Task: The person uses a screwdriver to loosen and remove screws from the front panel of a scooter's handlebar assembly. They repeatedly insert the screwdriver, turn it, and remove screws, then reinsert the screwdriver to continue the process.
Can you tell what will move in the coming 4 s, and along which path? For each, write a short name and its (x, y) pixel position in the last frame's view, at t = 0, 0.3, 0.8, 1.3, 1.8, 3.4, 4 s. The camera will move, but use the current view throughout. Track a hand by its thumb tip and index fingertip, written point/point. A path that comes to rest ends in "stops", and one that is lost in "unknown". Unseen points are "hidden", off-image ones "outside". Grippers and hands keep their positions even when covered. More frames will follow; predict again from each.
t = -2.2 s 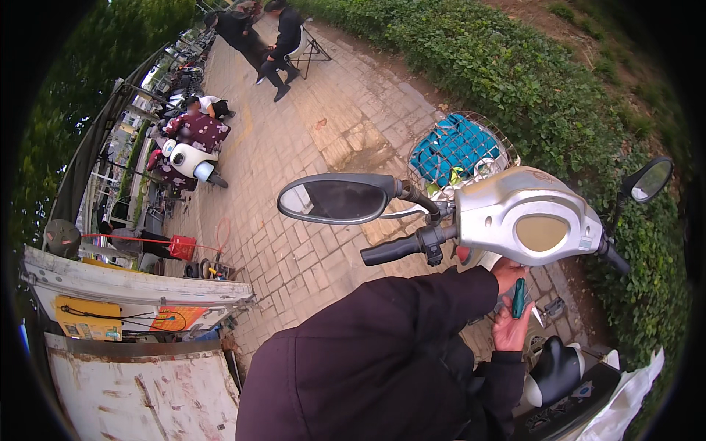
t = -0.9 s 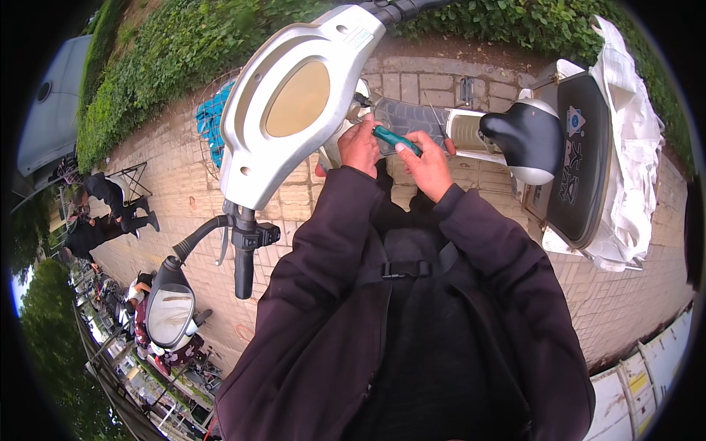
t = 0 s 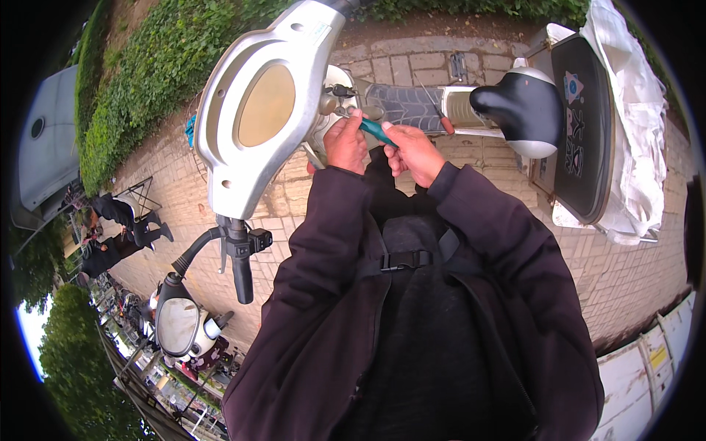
teal-handled screwdriver: (370, 127) (365, 126) (360, 127) (346, 128) (355, 125) (357, 130) (386, 136)
left hand: (355, 109)/(365, 119) (349, 107)/(359, 118) (334, 111)/(344, 120) (322, 111)/(337, 121) (325, 110)/(341, 113) (320, 110)/(337, 113) (316, 111)/(344, 108)
right hand: (384, 125)/(383, 141) (381, 130)/(381, 139) (379, 132)/(381, 138) (365, 144)/(375, 134) (374, 137)/(387, 126) (373, 145)/(386, 134) (396, 154)/(405, 142)

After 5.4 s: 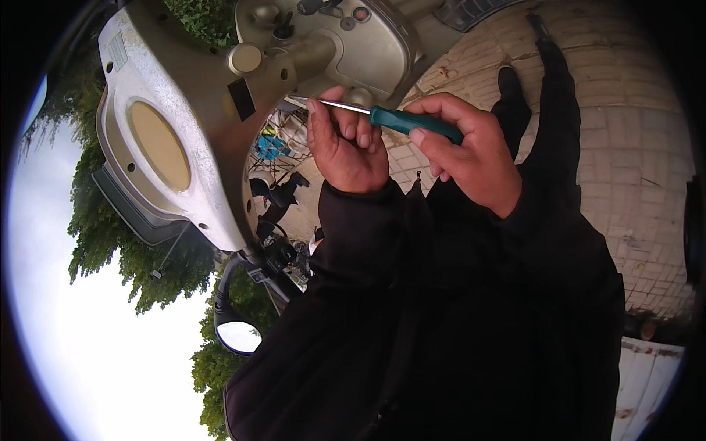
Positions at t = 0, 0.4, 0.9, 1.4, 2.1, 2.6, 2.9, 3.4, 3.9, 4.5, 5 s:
teal-handled screwdriver: (381, 116) (372, 144) (405, 168) (423, 160) (403, 177) (394, 184) (433, 201) (404, 172) (411, 172) (386, 167) (364, 113)
left hand: (304, 107)/(336, 94) (308, 126)/(338, 113) (346, 145)/(375, 138) (363, 139)/(402, 143) (352, 157)/(382, 152) (354, 156)/(379, 156) (376, 144)/(397, 132) (369, 150)/(383, 150) (377, 143)/(396, 138) (335, 142)/(361, 135) (314, 94)/(340, 83)
right hand: (414, 138)/(407, 123) (397, 166)/(391, 161) (425, 189)/(423, 171) (440, 177)/(437, 159) (425, 189)/(415, 183) (406, 201)/(403, 196) (410, 192)/(411, 194) (422, 181)/(419, 176) (415, 190)/(417, 185) (404, 196)/(397, 170) (388, 144)/(382, 119)

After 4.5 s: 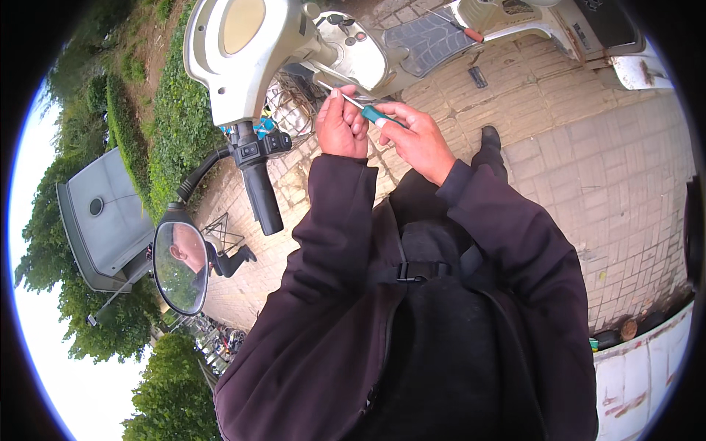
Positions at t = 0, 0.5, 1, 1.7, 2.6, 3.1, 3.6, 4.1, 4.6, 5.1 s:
teal-handled screwdriver: (367, 111) (353, 83) (351, 78) (342, 57) (361, 53) (358, 60) (356, 54) (344, 59) (339, 63) (345, 64)
left hand: (332, 91)/(351, 91) (321, 68)/(339, 66) (312, 66)/(333, 62) (311, 59)/(330, 56) (321, 55)/(341, 59) (321, 60)/(343, 58) (320, 57)/(342, 57) (316, 62)/(336, 64) (304, 63)/(327, 60) (305, 63)/(329, 62)
right hand: (381, 127)/(375, 117) (370, 95)/(366, 87) (371, 87)/(366, 81) (365, 58)/(379, 61) (368, 54)/(363, 52) (385, 61)/(391, 63) (379, 61)/(379, 63) (374, 53)/(371, 70) (354, 47)/(359, 75) (364, 54)/(387, 77)

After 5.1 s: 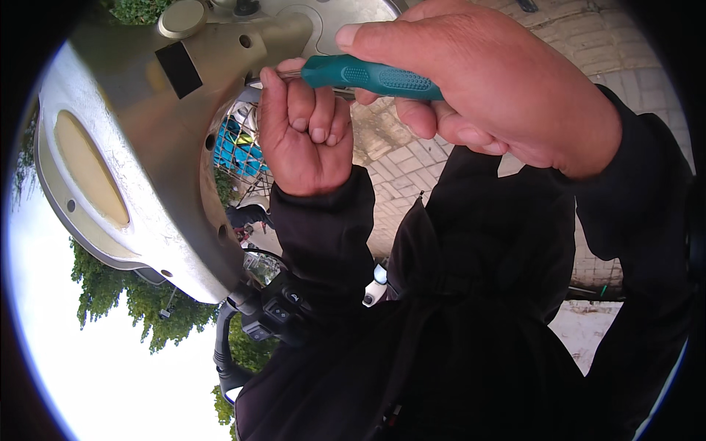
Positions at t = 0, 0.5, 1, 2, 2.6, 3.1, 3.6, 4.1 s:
teal-handled screwdriver: (328, 71) (303, 56) (310, 56) (291, 58) (300, 42) (306, 47) (310, 67) (325, 69)
left hand: (255, 76)/(295, 61) (245, 66)/(282, 51) (253, 64)/(289, 53) (249, 61)/(274, 102) (255, 63)/(282, 88) (261, 64)/(287, 98) (268, 71)/(301, 56) (278, 70)/(316, 56)
right hand: (365, 52)/(439, 105) (302, 18)/(388, 76) (334, 67)/(381, 50) (326, 90)/(353, 96) (372, 94)/(406, 72) (375, 43)/(381, 47) (345, 82)/(353, 64) (367, 77)/(356, 58)

